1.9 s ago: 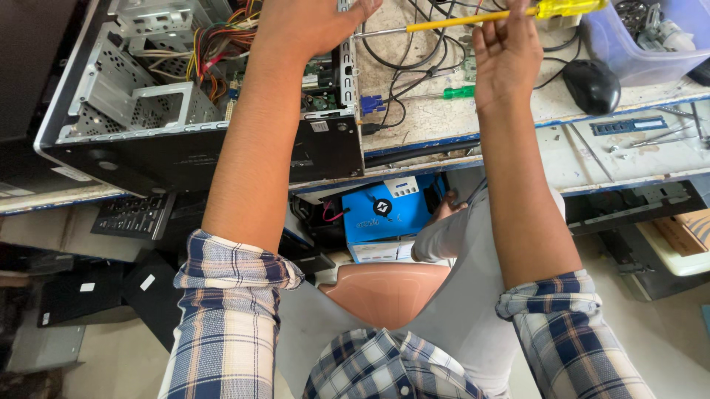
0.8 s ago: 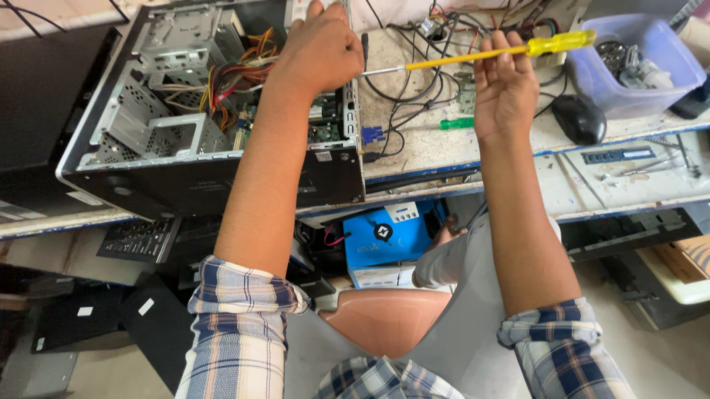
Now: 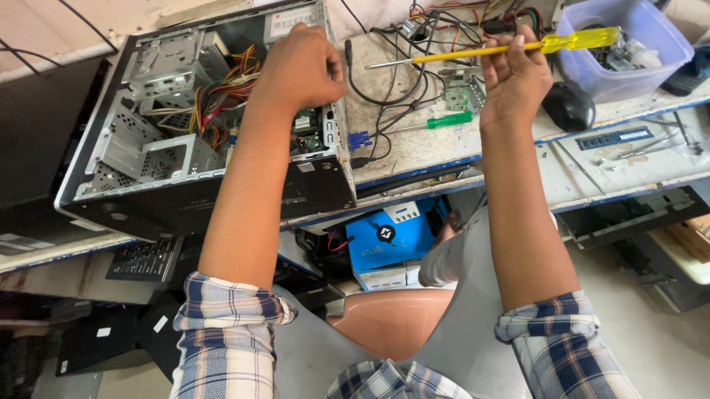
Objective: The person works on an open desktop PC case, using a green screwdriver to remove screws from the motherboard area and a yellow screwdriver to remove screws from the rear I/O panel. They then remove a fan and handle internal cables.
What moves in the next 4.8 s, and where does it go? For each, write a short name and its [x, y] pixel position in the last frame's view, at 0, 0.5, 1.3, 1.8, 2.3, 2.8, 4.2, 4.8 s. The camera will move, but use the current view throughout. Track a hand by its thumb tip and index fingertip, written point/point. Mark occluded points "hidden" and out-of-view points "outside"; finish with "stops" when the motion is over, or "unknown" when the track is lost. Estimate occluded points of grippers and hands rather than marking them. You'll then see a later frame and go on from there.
long yellow screwdriver: [495, 50] [502, 51] [477, 73] [465, 121] [464, 121] [466, 121] [463, 120] [462, 113]
left hand: [336, 86]/[330, 82] [350, 86]/[352, 77] [338, 58]/[322, 40] [337, 58]/[319, 49] [337, 59]/[319, 48] [339, 58]/[318, 51] stops
right hand: [521, 37]/[521, 28] [523, 38]/[526, 29] [497, 58]/[501, 51] [487, 109]/[491, 100] [485, 108]/[487, 108] [485, 110]/[486, 112] [470, 109]/[465, 107] [475, 112]/[479, 96]

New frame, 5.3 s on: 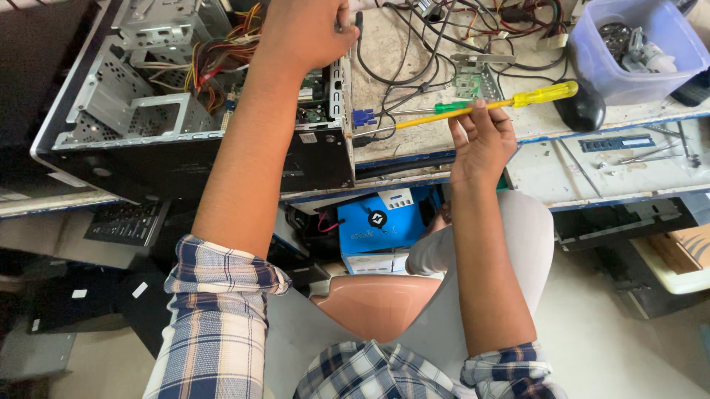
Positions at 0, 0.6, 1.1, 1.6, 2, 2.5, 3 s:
long yellow screwdriver: [468, 110] [466, 115] [466, 116] [471, 114] [482, 114] [496, 119] [496, 113]
right hand: [480, 104]/[487, 107] [480, 104]/[489, 116] [481, 104]/[489, 116] [488, 103]/[490, 114] [499, 101]/[502, 109] [496, 106]/[503, 117] [500, 100]/[507, 109]

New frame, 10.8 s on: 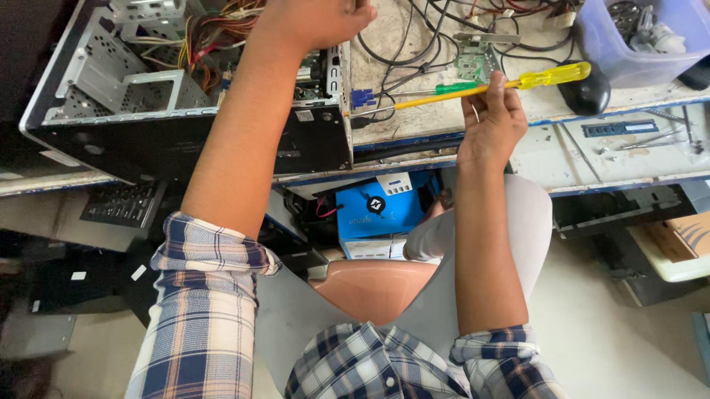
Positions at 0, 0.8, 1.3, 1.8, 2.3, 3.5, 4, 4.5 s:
long yellow screwdriver: [475, 91] [471, 90] [474, 86] [475, 87] [475, 92] [496, 85] [491, 80] [489, 83]
left hand: [374, 13]/[358, 8] [406, 114]/[402, 113] [389, 107]/[389, 101] [350, 106]/[357, 107] [352, 106]/[356, 108] [417, 18]/[408, 15] [415, 46]/[385, 76] [413, 54]/[380, 81]
right hand: [502, 80]/[496, 75] [498, 86]/[500, 67] [480, 88]/[484, 71] [482, 80]/[483, 70] [488, 91]/[501, 74] [529, 80]/[526, 68] [522, 75]/[517, 69] [517, 75]/[513, 77]

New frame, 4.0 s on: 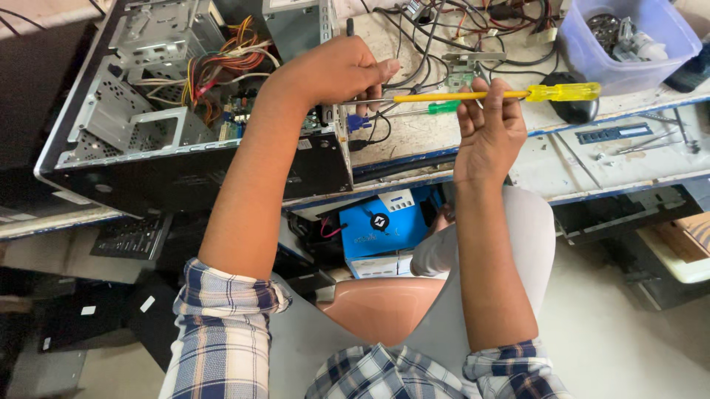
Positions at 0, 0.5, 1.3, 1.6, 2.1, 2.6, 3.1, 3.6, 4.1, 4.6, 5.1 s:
long yellow screwdriver: [472, 95] [470, 98] [473, 95] [472, 90] [468, 98] [468, 99] [469, 91] [475, 89] [476, 70] [475, 72] [485, 74]
left hand: [397, 70]/[373, 98] [396, 78]/[368, 103] [401, 99]/[388, 111] [400, 100]/[389, 109] [398, 103]/[385, 113] [398, 103]/[385, 110] [395, 104]/[386, 101] [393, 92]/[385, 104] [394, 78]/[386, 99] [389, 82]/[385, 97] [390, 89]/[385, 105]
right hand: [500, 90]/[495, 84] [495, 90]/[492, 91] [496, 87]/[492, 73] [524, 90]/[504, 68] [556, 87]/[545, 98] [552, 84]/[546, 96] [548, 87]/[579, 76] [564, 78]/[608, 72] [619, 35]/[608, 49] [622, 46]/[616, 24] [648, 47]/[633, 29]

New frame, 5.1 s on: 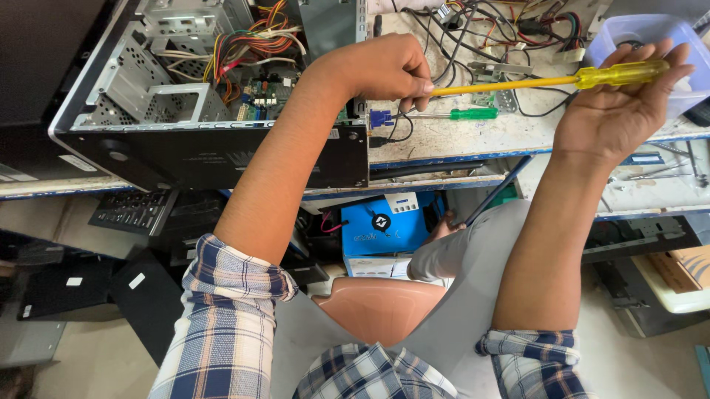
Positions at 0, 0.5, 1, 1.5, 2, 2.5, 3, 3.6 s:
left hand: [428, 88]/[420, 104] [425, 96]/[417, 94] [423, 89]/[415, 84] [369, 25]/[336, 49] [371, 52]/[339, 47] stops
right hand: [687, 74]/[672, 54] [668, 76]/[667, 49] [675, 73]/[667, 49] [673, 74]/[667, 50] [679, 72]/[673, 47] [677, 73]/[680, 44] [679, 77]/[685, 55] [684, 70]/[675, 47]

